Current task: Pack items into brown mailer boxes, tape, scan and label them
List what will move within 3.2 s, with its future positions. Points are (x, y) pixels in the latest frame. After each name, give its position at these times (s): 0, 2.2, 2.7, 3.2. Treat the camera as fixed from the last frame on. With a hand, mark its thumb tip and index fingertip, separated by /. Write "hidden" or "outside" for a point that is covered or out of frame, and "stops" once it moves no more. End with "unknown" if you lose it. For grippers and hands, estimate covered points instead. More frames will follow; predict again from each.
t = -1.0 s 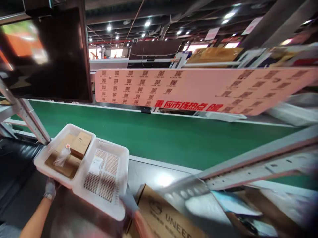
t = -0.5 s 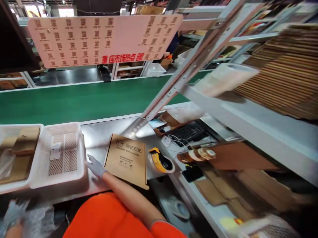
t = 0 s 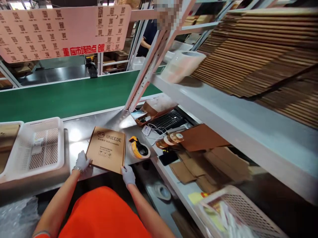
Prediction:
brown UNEEDE mailer box: (106, 150) (102, 162) stops
left hand: (88, 159)/(85, 152) (98, 182)/(97, 170) (97, 181)/(98, 169) (79, 190)/(74, 185)
right hand: (122, 166)/(121, 166) (117, 175)/(116, 173) (116, 175)/(118, 175) (118, 179)/(118, 178)

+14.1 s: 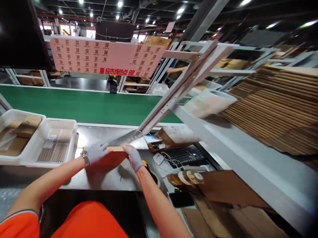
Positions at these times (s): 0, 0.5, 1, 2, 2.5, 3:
brown UNEEDE mailer box: (109, 156) (108, 170) (101, 174) (101, 172) stops
yellow tape dispenser: (151, 175) (151, 175) (151, 175) (137, 211) (113, 214) (115, 234)
left hand: (102, 153)/(110, 151) (91, 172)/(86, 157) (86, 204)/(82, 181) (106, 200)/(103, 181) (108, 189)/(106, 198) (104, 156)/(100, 160)

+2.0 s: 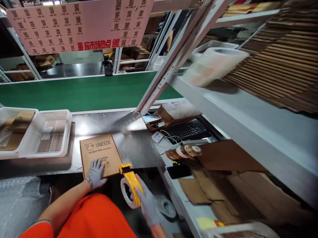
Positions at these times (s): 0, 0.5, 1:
yellow tape dispenser: (131, 186) (109, 191) (114, 206)
left hand: (107, 180)/(104, 164) (107, 170)/(105, 178) (102, 141)/(99, 146)
right hand: (135, 184)/(133, 175) (106, 205)/(108, 184) (113, 222)/(113, 204)

